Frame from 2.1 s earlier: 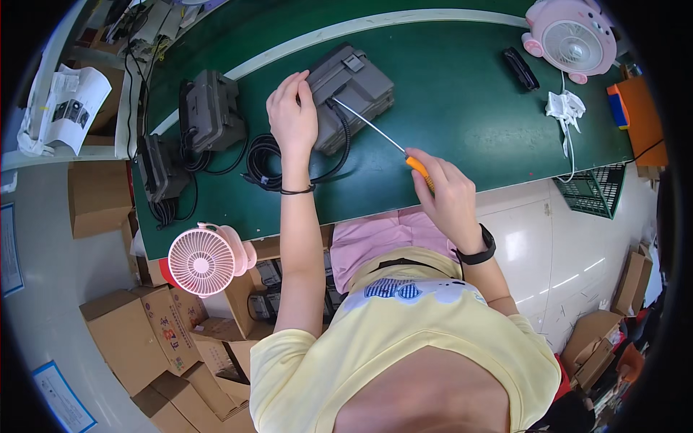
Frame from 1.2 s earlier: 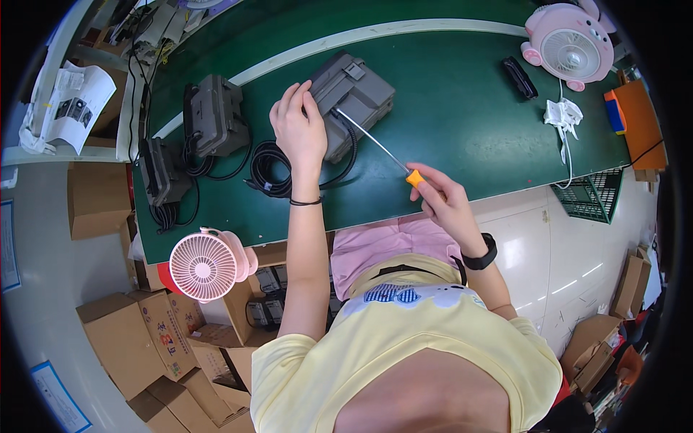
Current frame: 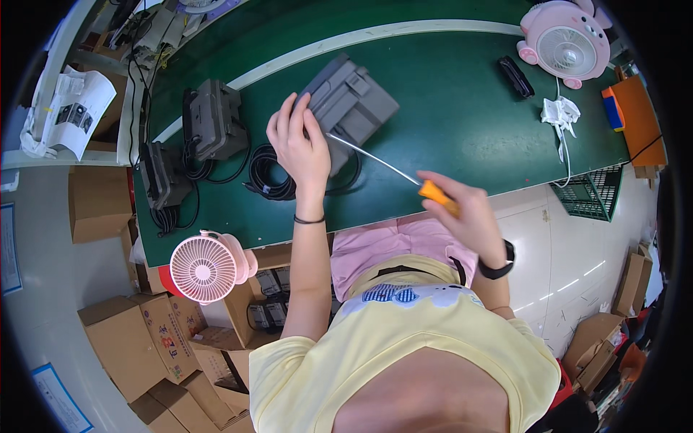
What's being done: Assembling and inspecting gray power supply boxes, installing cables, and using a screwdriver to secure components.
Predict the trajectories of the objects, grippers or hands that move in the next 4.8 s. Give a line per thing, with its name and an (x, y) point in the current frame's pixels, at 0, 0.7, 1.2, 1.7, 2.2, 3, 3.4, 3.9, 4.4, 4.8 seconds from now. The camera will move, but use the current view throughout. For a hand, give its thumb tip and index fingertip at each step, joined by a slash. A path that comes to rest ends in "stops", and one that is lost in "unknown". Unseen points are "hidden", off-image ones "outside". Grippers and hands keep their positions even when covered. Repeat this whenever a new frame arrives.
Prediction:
gray power supply box: (346, 108) (381, 158) (380, 154) (358, 145) (344, 121) stops
coiled black cable: (273, 172) (273, 172) (280, 167) (297, 158) (353, 143) (354, 149) (350, 149) (348, 151) (342, 155) (369, 239)
orange-handled screwdriver: (424, 187) (455, 130) (461, 126) (420, 142) (464, 138) (435, 163) (411, 185) (400, 179) (422, 146) (370, 156)
left hand: (308, 112)/(308, 98) (314, 211)/(304, 203) (281, 179)/(235, 177) (312, 172)/(256, 151) (375, 182)/(397, 154) (397, 186)/(390, 167) (376, 190)/(378, 175) (369, 197)/(376, 177) (349, 189)/(340, 171) (353, 214)/(358, 201)
right hand: (429, 203)/(426, 174) (439, 146)/(442, 123) (437, 141)/(447, 116) (395, 173)/(405, 137) (429, 162)/(447, 121) (408, 189)/(421, 146) (402, 193)/(405, 168) (393, 193)/(396, 160) (401, 179)/(405, 165) (361, 206)/(373, 178)

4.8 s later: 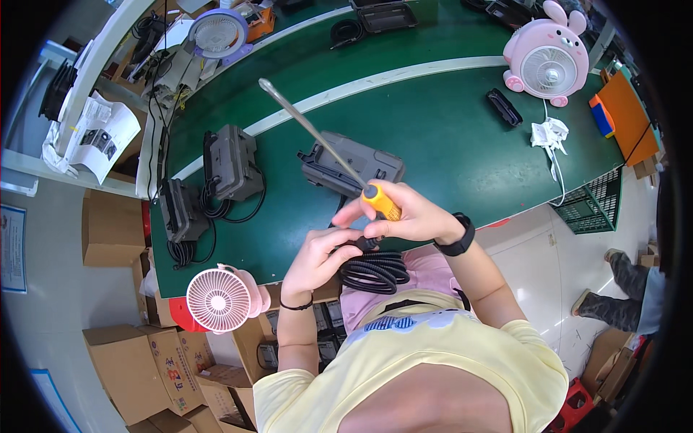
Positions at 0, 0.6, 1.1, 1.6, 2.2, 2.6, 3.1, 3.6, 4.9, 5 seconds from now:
gray power supply box: (351, 165) (351, 165) (351, 165) (351, 165) (351, 165) (351, 165) (351, 165) (341, 187) (312, 300) (313, 305)
coiled black cable: (374, 268) (384, 281) (399, 250) (402, 279) (425, 268) (396, 259) (377, 251) (297, 234) hidden hidden
orange-handled screwdriver: (371, 194) (398, 173) (432, 185) (433, 179) (446, 193) (428, 172) (428, 118) (400, 155) (396, 207) (393, 209)
left hand: (359, 248)/(363, 237) (375, 236)/(387, 230) (391, 214)/(387, 207) (402, 230)/(413, 230) (417, 237)/(412, 232) (396, 246)/(380, 224) (375, 245)/(353, 230) (297, 227)/(279, 226) (270, 331)/(276, 299) (271, 337)/(277, 305)
right hand: (365, 238)/(375, 213) (382, 227)/(392, 199) (389, 204)/(415, 199) (401, 228)/(422, 201) (412, 228)/(432, 211) (398, 207)/(417, 196) (399, 147)/(414, 139) (372, 193)/(393, 174) (379, 229)/(390, 225) (376, 232)/(387, 228)

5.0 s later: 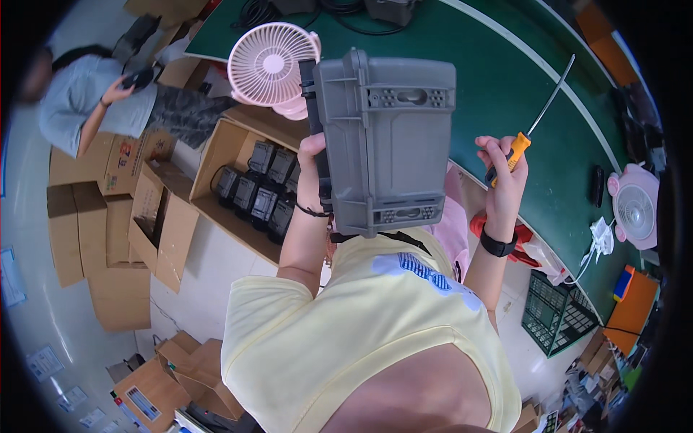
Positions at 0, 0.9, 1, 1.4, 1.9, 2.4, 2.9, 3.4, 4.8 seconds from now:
gray power supply box: (380, 143) (248, 182) (241, 179) (227, 167) (256, 173) (291, 207) (290, 216) (282, 219) (223, 131)
coiled black cable: hidden (219, 207) (214, 205) (206, 190) (236, 190) (272, 225) (272, 232) (274, 235) (237, 151)
orange-handled screwdriver: (522, 141) (478, 97) (481, 99) (488, 109) (492, 109) (506, 84) hidden hidden hidden
left hand: (309, 135)/(346, 110) (237, 186)/(211, 182) (231, 185)/(206, 184) (217, 170)/(194, 173) (247, 170)/(235, 180) (282, 201)/(271, 208) (285, 213)/(276, 220) (286, 218)/(277, 228) (253, 153)/(251, 135)
right hand: (492, 141)/(501, 148) (458, 97)/(462, 102) (460, 100)/(465, 104) (467, 107)/(472, 108) (470, 108)/(474, 109) (468, 109)/(469, 108) (407, 99)/(411, 79) (378, 106)/(379, 73) (450, 135)/(457, 110)

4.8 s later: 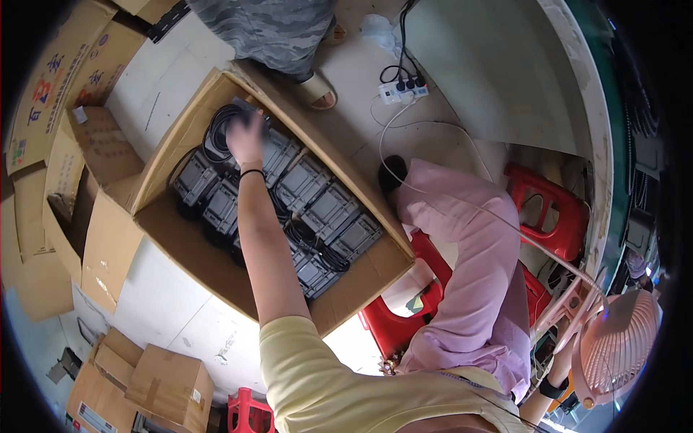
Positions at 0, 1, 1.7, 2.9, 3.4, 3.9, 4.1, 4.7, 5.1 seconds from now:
coiled black cable: (226, 132) (209, 152) (220, 158) hidden hidden hidden hidden hidden hidden
gray power supply box: hidden hidden hidden hidden hidden (655, 160) (657, 192) (649, 181) (628, 288)
coiled black cable: hidden hidden hidden hidden hidden hidden hidden (635, 144) (628, 239)
left hand: (250, 139)/(258, 108) (218, 153)/(203, 153) (259, 167)/(246, 158) (623, 333)/(634, 333) unknown
right hand: (566, 324)/(584, 315) (583, 320)/(602, 307) (576, 320)/(595, 307) (569, 338)/(578, 329) (566, 334)/(574, 327) (568, 331)/(573, 326) (569, 331)/(573, 326) (571, 330)/(575, 327) (576, 335)/(588, 325)

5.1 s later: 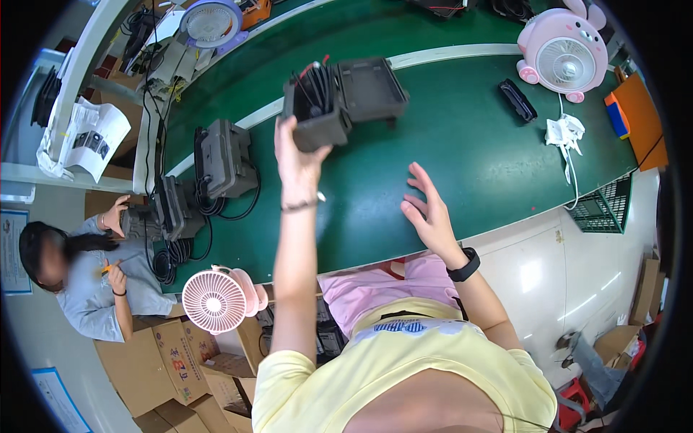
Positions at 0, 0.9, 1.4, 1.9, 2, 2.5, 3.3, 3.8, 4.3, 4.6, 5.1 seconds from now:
gray power supply box: (338, 103) (383, 199) (375, 212) (377, 211) (377, 213) (377, 220) (380, 201) (375, 205) (373, 205) (370, 205) (349, 212)
coiled black cable: (315, 92) (399, 200) (271, 218) stops
red wire with white connector: (311, 68) (321, 250) (338, 253) (341, 249) (344, 252) (341, 278) (368, 203) (380, 201) (383, 214) (376, 216) (351, 222)
left hand: (290, 119)/(288, 116) (386, 210)/(384, 185) (296, 242)/(296, 234) (352, 277)/(325, 235) (356, 276)/(330, 231) (352, 287)/(331, 274) (353, 226)/(341, 223) (378, 253)/(365, 218) (379, 250)/(362, 232) (372, 251)/(352, 237) (349, 252)/(308, 232)
right hand: (403, 205)/(413, 165) (432, 214)/(439, 158) (433, 220)/(431, 160) (433, 221)/(432, 160) (433, 224)/(432, 163) (433, 224)/(430, 164) (431, 205)/(434, 152) (424, 209)/(425, 152) (423, 188)/(425, 151) (419, 185)/(419, 154) (398, 188)/(405, 151)

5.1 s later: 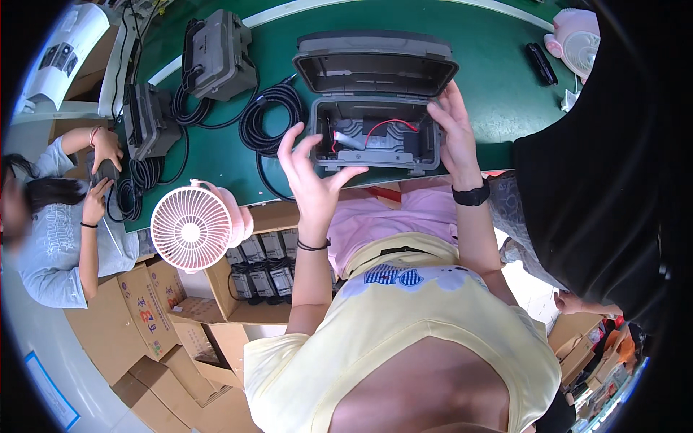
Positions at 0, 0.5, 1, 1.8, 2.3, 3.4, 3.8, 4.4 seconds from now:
gray power supply box: (375, 119) (365, 131) (361, 132) (357, 125) (359, 121) (354, 108) (355, 100) (353, 100)
left hand: (364, 167)/(322, 137) (356, 151)/(289, 146) (345, 153)/(316, 142) (311, 148)/(278, 107) (317, 141)/(284, 113) (315, 121)/(285, 97) (304, 117)/(281, 97) (295, 110)/(287, 98)
right hand: (432, 103)/(438, 70) (435, 106)/(420, 80) (426, 100)/(413, 84) (428, 108)/(433, 110) (425, 121)/(418, 107) (405, 97)/(402, 68) (404, 95)/(405, 67) (576, 102)/(582, 105)

